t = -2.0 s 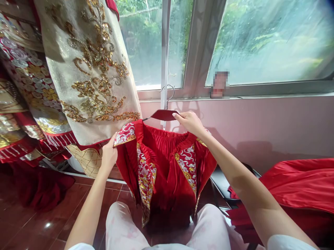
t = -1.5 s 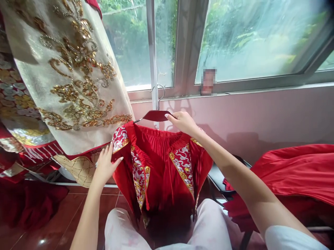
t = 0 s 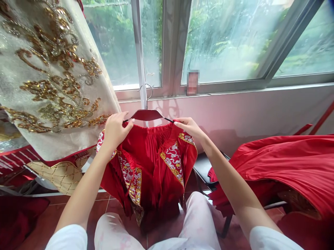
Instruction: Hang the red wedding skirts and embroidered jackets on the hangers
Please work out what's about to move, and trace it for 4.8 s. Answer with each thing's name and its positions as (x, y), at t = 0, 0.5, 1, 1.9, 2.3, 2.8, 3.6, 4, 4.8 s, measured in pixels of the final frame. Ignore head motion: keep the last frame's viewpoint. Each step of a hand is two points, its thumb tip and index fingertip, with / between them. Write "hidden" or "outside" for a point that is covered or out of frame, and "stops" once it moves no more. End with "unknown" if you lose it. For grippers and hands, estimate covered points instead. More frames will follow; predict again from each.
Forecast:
red embroidered pleated skirt: (149, 165) (150, 167) (158, 162) (154, 159) (151, 161) (160, 157) (152, 165) (151, 164) (153, 166)
left hand: (134, 118)/(130, 112) (145, 112)/(140, 116) (151, 111)/(147, 114) (149, 112)/(143, 111) (166, 112)/(164, 115) (168, 111)/(166, 115) (167, 114)/(165, 117) (123, 134)/(117, 136) (118, 138)/(114, 139)
right hand: (174, 123)/(173, 126) (176, 120)/(177, 127) (191, 105)/(194, 117) (194, 132)/(189, 123) (194, 129)/(187, 122) (211, 96)/(201, 97) (196, 131)/(191, 128) (163, 119)/(163, 118) (144, 117)/(154, 118)

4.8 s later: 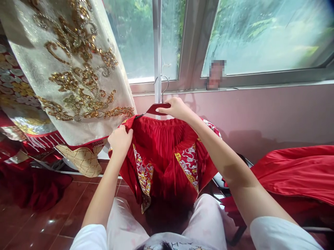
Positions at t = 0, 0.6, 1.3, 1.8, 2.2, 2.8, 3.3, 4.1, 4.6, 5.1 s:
left hand: (130, 130)/(126, 131) (117, 109)/(116, 112) (129, 137)/(122, 133) (114, 111)/(105, 119) (116, 123)/(116, 125) (142, 159)/(143, 163) (154, 163)/(151, 170) (162, 181)/(162, 178) stops
right hand: (157, 110)/(167, 113) (156, 111)/(167, 113) (157, 109)/(167, 110) (157, 110)/(169, 111) (163, 109)/(168, 107) (189, 156)/(186, 148) (176, 164)/(170, 162) (168, 183)/(167, 183) (162, 178)/(161, 180) (162, 172)/(164, 177)

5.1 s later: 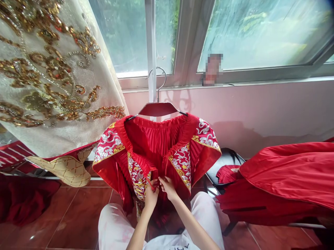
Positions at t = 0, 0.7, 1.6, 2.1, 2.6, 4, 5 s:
left hand: (157, 187)/(157, 180) (159, 184)/(161, 177) (157, 184)/(160, 185) (158, 188)/(159, 186) (161, 187)/(160, 187) (158, 177)/(159, 181) (155, 165)/(158, 168)
right hand: (157, 176)/(160, 181) (157, 177)/(159, 181) (159, 181)/(159, 184) (159, 187)/(158, 190) (161, 184)/(164, 190) (158, 174)/(159, 180) (155, 157)/(155, 164)

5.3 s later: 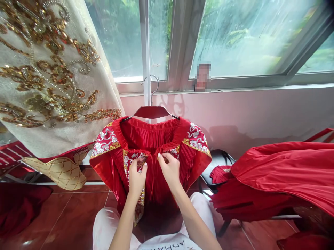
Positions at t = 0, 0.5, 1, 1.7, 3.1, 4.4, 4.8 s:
left hand: (145, 162)/(144, 160) (154, 154)/(154, 157) (157, 172)/(158, 176) (155, 171)/(158, 171) (144, 174)/(149, 173) (158, 165)/(153, 172) (115, 151)/(114, 153)
right hand: (158, 154)/(157, 158) (159, 157)/(160, 157) (156, 157)/(156, 163) (155, 168)/(157, 173) (156, 175)/(158, 185) (161, 167)/(161, 171) (191, 149)/(191, 150)

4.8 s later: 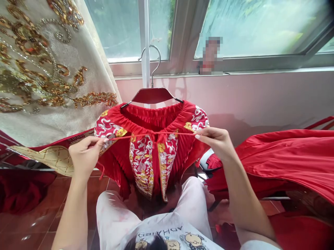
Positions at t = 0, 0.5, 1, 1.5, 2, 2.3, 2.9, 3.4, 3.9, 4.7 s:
red embroidered pleated skirt: (152, 149) (153, 153) (153, 156) (154, 153) (153, 155) (154, 152) (154, 153) (153, 156) stops
left hand: (110, 141)/(109, 143) (147, 136)/(145, 132) (147, 128)/(144, 129) (126, 126)/(129, 126) (159, 116)/(154, 118) (153, 119)/(152, 124) (138, 126)/(136, 129) (143, 121)/(139, 119) (140, 121)/(137, 119) (129, 119)/(127, 116)
right hand: (192, 137)/(192, 138) (163, 130)/(162, 127) (158, 129)/(162, 130) (179, 124)/(180, 127) (157, 114)/(151, 116) (157, 116)/(151, 117) (172, 122)/(174, 127) (176, 115)/(179, 120) (170, 119)/(170, 126) (186, 113)/(186, 113)

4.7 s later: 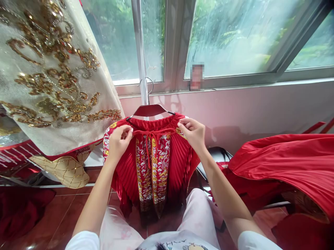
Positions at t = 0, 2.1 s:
red embroidered pleated skirt: (152, 160) (162, 138)
left hand: (132, 129)/(130, 127) (229, 143)/(232, 143)
right hand: (178, 123)/(179, 122) outside

